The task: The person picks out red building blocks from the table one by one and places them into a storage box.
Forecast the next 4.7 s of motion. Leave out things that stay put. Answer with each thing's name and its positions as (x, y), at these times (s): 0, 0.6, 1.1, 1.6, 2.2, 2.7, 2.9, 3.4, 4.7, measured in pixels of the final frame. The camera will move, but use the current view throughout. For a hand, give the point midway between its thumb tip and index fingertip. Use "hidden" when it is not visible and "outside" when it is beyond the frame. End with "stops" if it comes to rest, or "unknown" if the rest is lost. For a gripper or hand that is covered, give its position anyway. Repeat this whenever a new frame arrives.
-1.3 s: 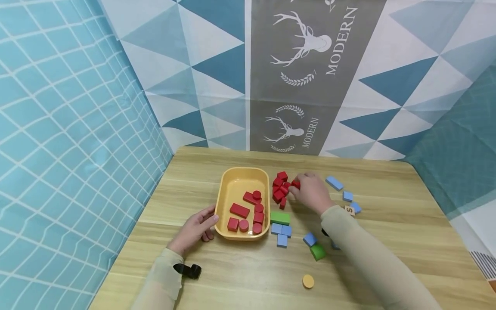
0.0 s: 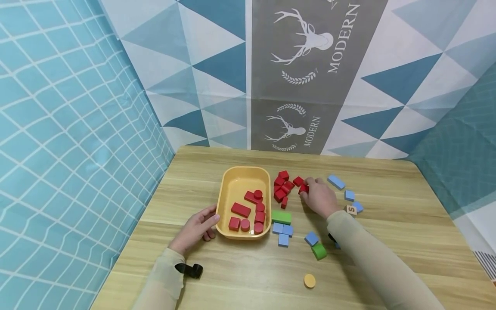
red cube block: (304, 189) (295, 177) (251, 186) (251, 189) stops
red square block: (298, 181) (298, 181) (298, 181) (298, 181) (298, 181) (297, 181) (297, 181) (297, 184) (250, 202)
right hand: (300, 189) (288, 177) (247, 187) (246, 192) (245, 196) (285, 173) (295, 186) (297, 190) (248, 201)

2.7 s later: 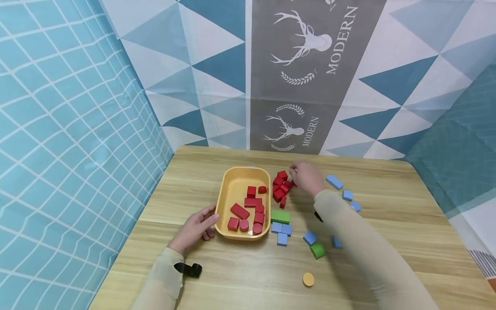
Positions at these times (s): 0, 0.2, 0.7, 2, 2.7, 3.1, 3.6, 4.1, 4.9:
red square block: (296, 180) (296, 180) (296, 183) (249, 201) (247, 208) stops
right hand: (284, 172) (294, 186) (296, 190) (247, 200) (242, 213) (242, 211) (240, 213) (271, 191) (276, 201)

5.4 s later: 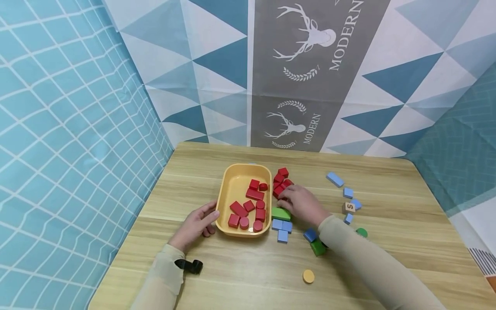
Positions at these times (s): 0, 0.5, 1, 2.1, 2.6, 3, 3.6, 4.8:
small red block: (281, 201) (277, 190) (250, 203) (249, 201) (250, 202) hidden hidden (255, 200)
red cube block: (278, 191) (278, 191) (278, 191) (278, 191) (278, 191) (278, 191) (278, 191) (277, 176)
left hand: (213, 208) (213, 208) (213, 208) (214, 208) (213, 207) (213, 213) (213, 218) (213, 219)
right hand: (274, 203) (270, 190) (241, 209) (242, 205) (242, 205) (241, 207) (242, 202) (269, 179)

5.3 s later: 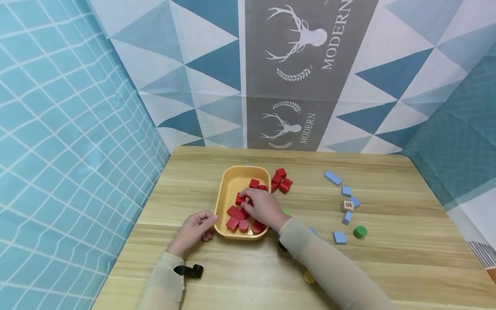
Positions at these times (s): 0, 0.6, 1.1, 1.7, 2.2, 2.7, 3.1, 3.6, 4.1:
right hand: (236, 203) (237, 205) (237, 205) (238, 206) (238, 206) (237, 206) (237, 206) (269, 171) (270, 185)

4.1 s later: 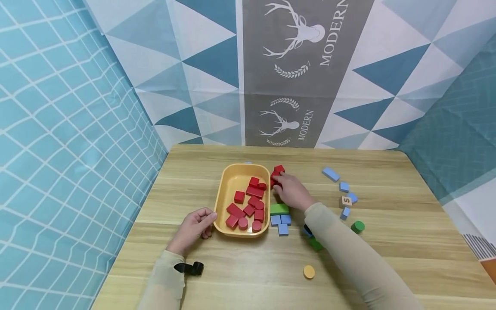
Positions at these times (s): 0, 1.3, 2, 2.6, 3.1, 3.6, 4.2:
red block: (279, 184) (270, 175) (241, 202) stops
red cylinder block: (289, 178) (289, 178) (289, 178) (289, 178) (301, 176) (297, 174) hidden
right hand: (269, 182) (264, 183) (239, 206) (241, 199) (295, 176) (289, 174) (239, 197)

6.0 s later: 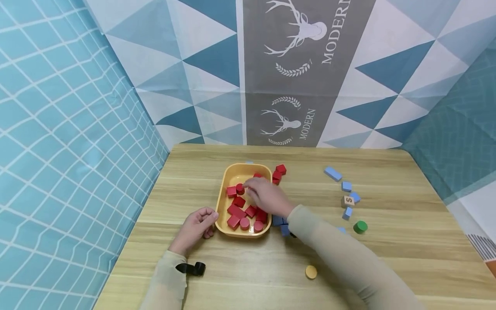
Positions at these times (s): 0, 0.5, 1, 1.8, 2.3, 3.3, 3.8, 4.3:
small red block: (276, 182) (275, 183) (277, 186) (253, 186) (249, 198) stops
right hand: (242, 189) (269, 177) (272, 188) (250, 189) (242, 204) (243, 192) (275, 173) (276, 185)

